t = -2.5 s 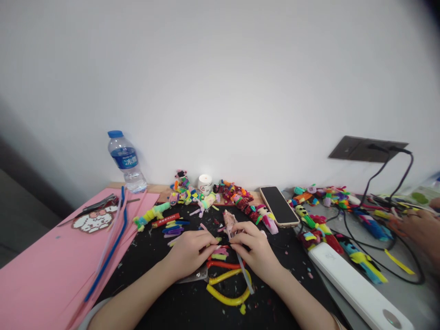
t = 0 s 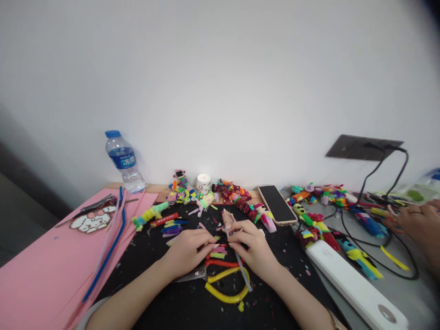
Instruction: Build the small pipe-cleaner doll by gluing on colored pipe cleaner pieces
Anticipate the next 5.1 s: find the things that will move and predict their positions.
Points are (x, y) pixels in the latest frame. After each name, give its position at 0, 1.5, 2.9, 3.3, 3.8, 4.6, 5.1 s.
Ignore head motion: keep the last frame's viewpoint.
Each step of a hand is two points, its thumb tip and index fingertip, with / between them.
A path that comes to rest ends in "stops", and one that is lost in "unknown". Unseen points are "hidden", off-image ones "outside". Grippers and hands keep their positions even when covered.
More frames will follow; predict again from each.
small black pipe-cleaner doll part: (222, 239) (223, 240) (213, 226) stops
pale pink pipe cleaner piece: (193, 212) (193, 212) (193, 212) (193, 212) (193, 212) (197, 215) (206, 221)
left hand: (213, 244)/(215, 247) (214, 242)/(220, 241) (208, 231)/(212, 233) (209, 233)/(208, 239) (203, 224)/(206, 226) (190, 220)/(197, 221) (199, 222)/(205, 223)
right hand: (231, 241)/(228, 244) (233, 240)/(228, 242) (240, 230)/(235, 230) (244, 229)/(243, 239) (240, 231)/(245, 242) (242, 227)/(243, 238) (241, 229)/(237, 233)

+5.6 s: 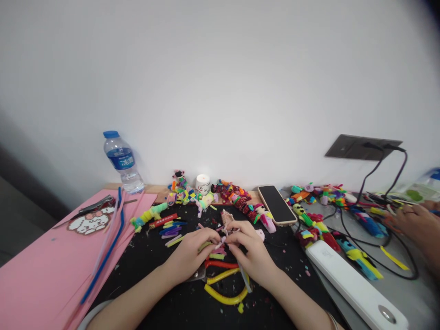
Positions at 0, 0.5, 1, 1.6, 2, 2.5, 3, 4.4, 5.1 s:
pale pink pipe cleaner piece: (223, 239) (224, 242) (223, 240) (224, 240) (237, 226) (223, 229) (221, 235) (230, 229) (222, 246)
left hand: (215, 243)/(220, 246) (218, 247)/(221, 249) (212, 238)/(216, 241) (214, 241)/(218, 241) (185, 219)/(187, 217) (204, 220)/(202, 220) (217, 233)/(217, 230) (207, 230)/(208, 228) (224, 252)/(218, 260)
right hand: (231, 243)/(225, 246) (232, 245)/(225, 247) (236, 246)/(231, 246) (234, 239)/(230, 241) (242, 230)/(238, 233) (242, 231)/(233, 233) (232, 239)/(224, 240) (238, 234)/(230, 230) (230, 246)/(222, 242)

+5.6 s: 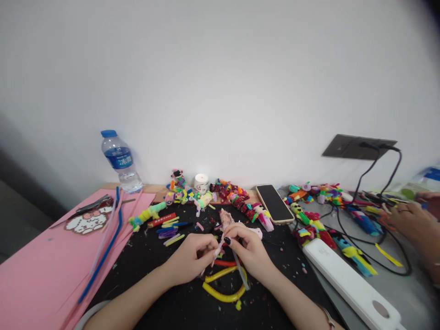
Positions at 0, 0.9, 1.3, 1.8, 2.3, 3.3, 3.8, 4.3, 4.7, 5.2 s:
pink hot glue gun: (228, 223) (228, 223) (231, 230) (231, 231) (234, 224) (225, 231) (235, 221) stops
pale pink pipe cleaner piece: (221, 244) (206, 216) (204, 213) (194, 204) (189, 214) (184, 218) stops
left hand: (220, 250)/(214, 261) (205, 225)/(205, 228) (203, 222)/(203, 222) (190, 211)/(192, 203) (185, 215)/(191, 210) (213, 232)/(214, 236) (207, 230)/(209, 229) (202, 225)/(206, 224) (201, 223)/(204, 222) (210, 241)/(210, 242)
right hand: (227, 238)/(225, 244) (243, 233)/(234, 223) (245, 239)/(234, 221) (243, 239)/(235, 221) (240, 231)/(236, 219) (231, 239)/(228, 225) (238, 229)/(237, 216) stops

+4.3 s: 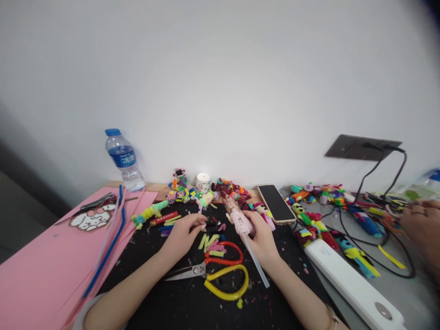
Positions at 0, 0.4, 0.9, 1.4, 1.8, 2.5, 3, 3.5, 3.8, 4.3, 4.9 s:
bright pink pipe cleaner piece: (217, 247) (217, 247) (217, 247) (217, 247) (217, 247) (217, 247) (212, 240) (212, 241) hidden hidden hidden
yellow-green pipe cleaner piece: (213, 239) (213, 239) (213, 239) (210, 227) (208, 228) (205, 241) (205, 241) hidden hidden hidden hidden
left hand: (203, 224)/(207, 223) (202, 222)/(206, 221) (212, 240)/(211, 241) (205, 228)/(210, 227) (205, 230)/(212, 227) (213, 242)/(215, 239) (205, 229)/(210, 231) (211, 237)/(213, 241) (206, 227)/(211, 230) (208, 238)/(212, 241) (206, 228)/(209, 233)

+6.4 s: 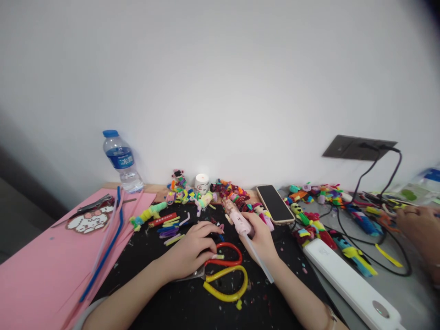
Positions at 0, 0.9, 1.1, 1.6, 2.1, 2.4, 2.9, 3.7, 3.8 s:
pink hot glue gun: (239, 221) (240, 221) (240, 220) (240, 221) (240, 220) (240, 220) (237, 223) (231, 225) (231, 225)
light green pipe cleaner piece: (217, 257) (211, 233) (211, 233) hidden hidden hidden hidden hidden hidden
left hand: (213, 250)/(216, 257) (205, 226)/(207, 230) (209, 233)/(217, 228) (217, 242)/(225, 234) (211, 232)/(218, 232) (211, 230)/(214, 233) (214, 234)/(214, 237) (201, 217)/(200, 219) (200, 216)/(199, 218)
right hand: (239, 228)/(237, 218) (239, 227)/(237, 218) (240, 227)/(238, 217) (240, 228)/(237, 217) (241, 228)/(238, 217) (241, 228)/(237, 217) (239, 229)/(236, 218) (251, 234)/(237, 216) (245, 231)/(235, 218)

